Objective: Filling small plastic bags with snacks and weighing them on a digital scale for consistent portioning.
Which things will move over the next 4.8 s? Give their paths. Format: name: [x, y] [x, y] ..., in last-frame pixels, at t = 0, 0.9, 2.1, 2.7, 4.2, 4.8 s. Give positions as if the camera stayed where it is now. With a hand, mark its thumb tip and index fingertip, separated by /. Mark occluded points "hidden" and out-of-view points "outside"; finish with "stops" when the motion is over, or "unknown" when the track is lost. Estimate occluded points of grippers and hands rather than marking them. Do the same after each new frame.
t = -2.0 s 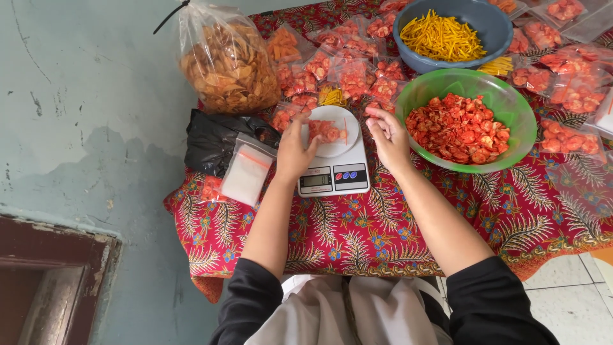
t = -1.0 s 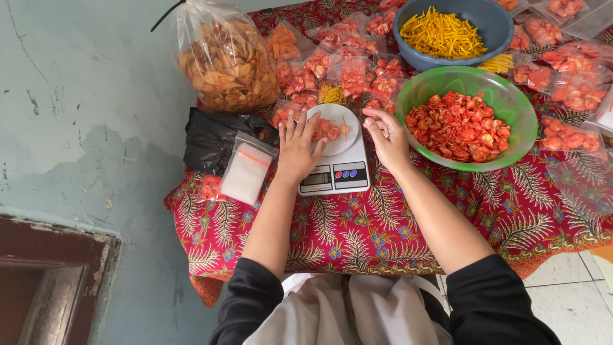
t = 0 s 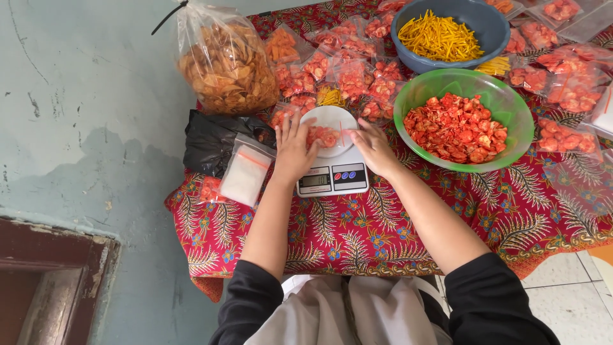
small zip bag of red snacks: [324, 136] [325, 136] [325, 137] [328, 137] [350, 111] [340, 119]
left hand: [318, 142]/[315, 119] [316, 140]/[310, 115] [328, 150]/[319, 119] [334, 160]/[331, 135] [336, 176]/[329, 134] [343, 162]/[324, 120]
right hand: [353, 130]/[344, 129] [359, 127]/[357, 119] [358, 128]/[357, 120] [358, 127]/[356, 120] [353, 131]/[356, 126] [349, 135]/[351, 129]

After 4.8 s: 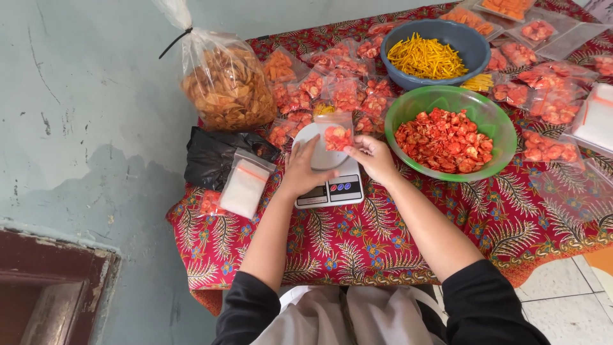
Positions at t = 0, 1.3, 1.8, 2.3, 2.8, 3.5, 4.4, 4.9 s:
small zip bag of red snacks: [335, 134] [328, 157] [328, 159] [328, 159] [327, 163] [325, 167] [326, 174] [291, 103]
left hand: [340, 175]/[320, 136] [312, 152]/[310, 150] [312, 158]/[312, 153] [315, 159]/[314, 155] [317, 158]/[318, 157] [321, 160]/[321, 158] [322, 157]/[324, 155] [257, 130]/[258, 134]
right hand: [345, 149]/[346, 144] [342, 154]/[343, 151] [341, 157]/[341, 154] [340, 156]/[340, 153] [337, 159]/[337, 155] [336, 161]/[336, 158] [329, 174]/[330, 164] [351, 140]/[349, 131]

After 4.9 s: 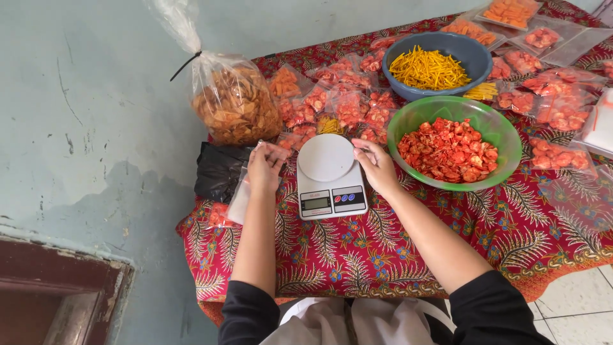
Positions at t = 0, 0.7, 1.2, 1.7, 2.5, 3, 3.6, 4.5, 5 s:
pack of empty zip bags: [240, 202] [265, 198] [260, 198] [288, 195] [288, 188] [289, 188] [288, 191] [291, 191] [305, 158]
left hand: [264, 144]/[265, 148] [287, 171]/[273, 151] [271, 199]/[256, 164] [293, 176]/[273, 168] [289, 175]/[288, 171] [291, 177]/[287, 170] [288, 179]/[285, 175] [286, 174]/[282, 174] [280, 168]/[283, 169]
right hand: [354, 151]/[353, 142] [355, 153]/[351, 147] [351, 157]/[347, 153] [334, 179]/[331, 173] [474, 170]/[424, 192] [456, 150]/[407, 171] [406, 103]/[361, 105] [351, 125]/[327, 134] [308, 173]/[308, 146]

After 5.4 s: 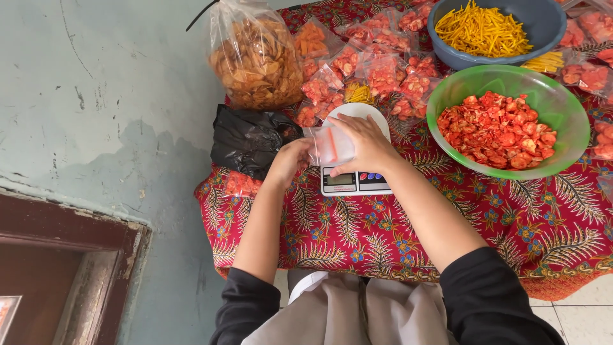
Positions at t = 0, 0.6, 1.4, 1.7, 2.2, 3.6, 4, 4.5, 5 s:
pack of empty zip bags: [331, 145] [333, 148] [333, 148] [333, 149] [332, 149] [330, 146] [329, 148] [326, 147] [262, 207]
single empty clear zip bag: hidden hidden hidden hidden hidden [309, 148] [280, 135] [302, 170] [228, 202]
left hand: [309, 142]/[317, 140] [317, 153]/[317, 149] [320, 151]/[318, 147] [318, 151]/[319, 147] [321, 153]/[320, 148] [299, 148]/[301, 144] [261, 134]/[262, 128] [307, 153]/[305, 156] [252, 190]/[245, 192]
right hand: [329, 178]/[329, 117] [328, 179]/[326, 123] [328, 180]/[324, 123] [328, 179]/[324, 125] [328, 178]/[325, 125] [325, 176]/[325, 122] [326, 172]/[326, 122] [323, 172]/[322, 123] [341, 131]/[345, 100]

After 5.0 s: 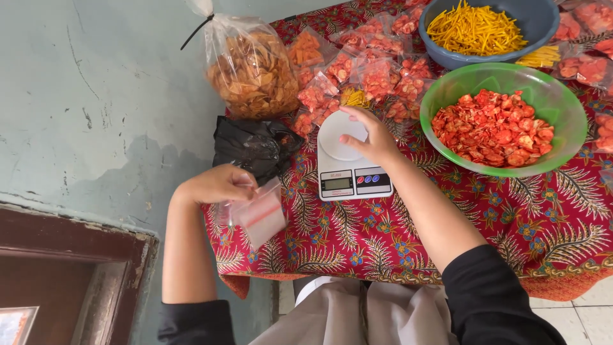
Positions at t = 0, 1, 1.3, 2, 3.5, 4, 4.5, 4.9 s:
pack of empty zip bags: [261, 215] [265, 198] stops
single empty clear zip bag: [228, 211] [341, 126] [338, 130] [335, 133] stops
left hand: [251, 199]/[244, 201] [329, 126]/[330, 124] [328, 128]/[322, 122] [338, 133]/[329, 128] [331, 143]/[333, 138] [332, 145]/[332, 141] [332, 145]/[333, 142] [333, 137]/[335, 133]
right hand: [336, 138]/[339, 107] [344, 125]/[346, 105] [340, 134]/[344, 125] [343, 134]/[342, 125] [339, 141]/[344, 141] [338, 142]/[343, 144] [337, 145]/[341, 147] [339, 138]/[345, 141]

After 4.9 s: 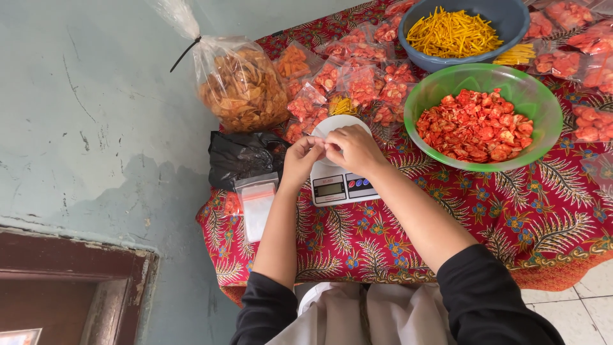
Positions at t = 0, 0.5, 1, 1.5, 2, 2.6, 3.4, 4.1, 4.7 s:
left hand: [322, 145]/[324, 141] [323, 144]/[319, 140] [325, 147]/[326, 149] [327, 149]/[328, 156] [320, 151]/[322, 154] [319, 146]/[321, 149] [324, 148]/[322, 140] [328, 157]/[320, 135] [331, 161]/[319, 133]
right hand: [327, 145]/[332, 148] [331, 140]/[332, 141] [330, 143]/[335, 146] [330, 150]/[337, 158] [328, 148]/[329, 140] [330, 139]/[323, 141] [328, 140]/[329, 135] [326, 156]/[325, 142] [326, 157]/[320, 141]

